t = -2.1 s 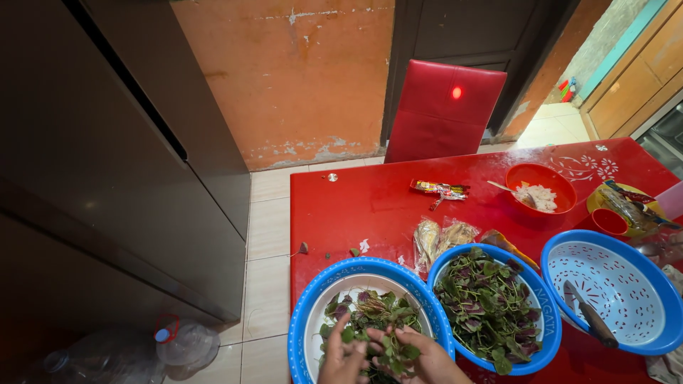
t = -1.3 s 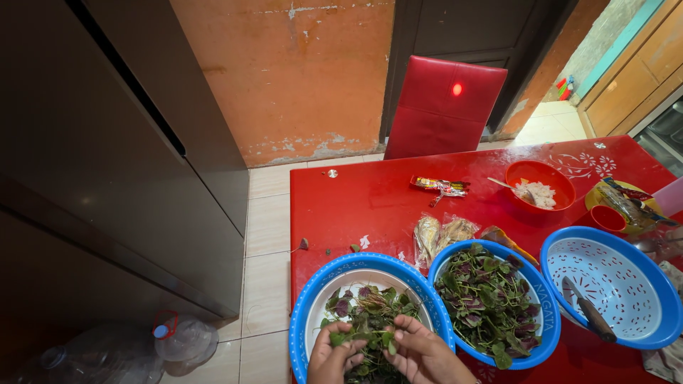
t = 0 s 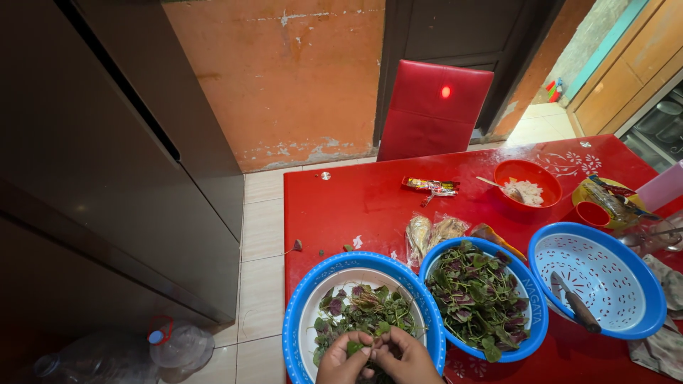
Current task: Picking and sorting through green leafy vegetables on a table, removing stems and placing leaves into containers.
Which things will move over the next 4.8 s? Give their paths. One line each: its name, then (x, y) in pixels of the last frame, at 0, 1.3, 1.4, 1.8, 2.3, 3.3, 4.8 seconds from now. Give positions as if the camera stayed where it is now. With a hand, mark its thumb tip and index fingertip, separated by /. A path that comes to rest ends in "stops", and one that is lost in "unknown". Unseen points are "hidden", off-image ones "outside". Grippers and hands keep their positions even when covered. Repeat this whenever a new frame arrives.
left hand: (369, 348)/(368, 341) (328, 348)/(336, 339) (318, 348)/(328, 341) (301, 363)/(311, 346) (299, 360)/(314, 348) (298, 353)/(315, 344) (293, 349)/(311, 342)
right hand: (373, 352)/(376, 347) (396, 333)/(389, 329) (391, 332)/(388, 330) (332, 322)/(325, 305) (452, 258)/(452, 251) (377, 334)/(367, 340) (449, 296)/(459, 275)

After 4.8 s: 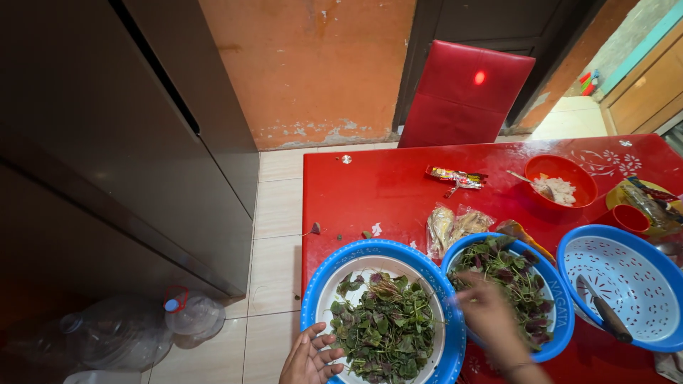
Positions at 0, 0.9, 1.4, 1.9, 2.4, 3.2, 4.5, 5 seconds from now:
pile of leafy greens and stems: (384, 326) (384, 326) (374, 330) (369, 322) (369, 323) (370, 316) stops
right hand: (468, 292)/(478, 271) (402, 319)/(394, 301) (408, 371)/(390, 356) (387, 353)/(367, 317) (388, 343)/(374, 315) (382, 340)/(382, 322) (414, 340)/(408, 329) (392, 358)/(391, 356)

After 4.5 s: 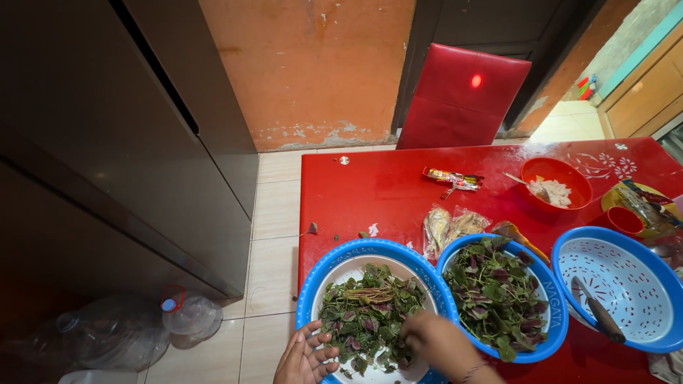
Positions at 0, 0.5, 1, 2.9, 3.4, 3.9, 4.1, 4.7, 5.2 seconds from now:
pile of leafy greens and stems: (371, 317) (371, 317) (371, 317) (374, 326) (370, 324) (367, 322) (367, 322) (366, 326) (359, 341)
left hand: (298, 334)/(317, 325) (296, 334)/(314, 324) (349, 351)/(352, 342) (362, 375)/(364, 366) unknown
right hand: (411, 340)/(405, 329) (388, 357)/(387, 355) (422, 334)/(416, 329) (441, 368)/(425, 346) (443, 368)/(424, 341) (400, 357)/(390, 318) (397, 345)/(399, 297) (390, 367)/(381, 354) (343, 318)/(339, 306)

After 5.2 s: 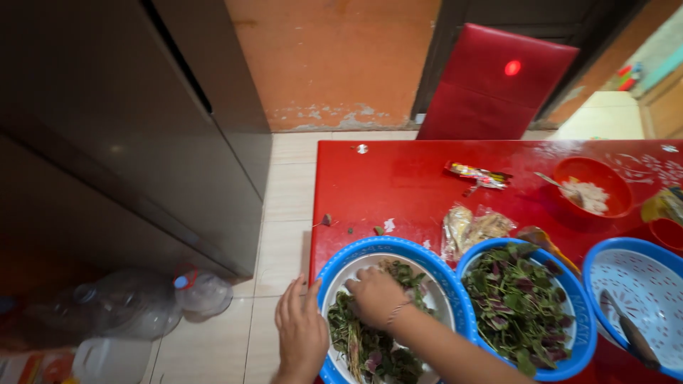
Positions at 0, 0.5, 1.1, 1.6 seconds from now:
pile of leafy greens and stems: (376, 329) (385, 315) (398, 298) (398, 298)
left hand: (316, 313)/(315, 279) (314, 284)/(305, 256) (331, 220)/(331, 215) (381, 323)/(394, 314)
right hand: (360, 305)/(357, 292) (424, 329)/(409, 302) (459, 324)/(457, 317) (389, 232)/(382, 222)

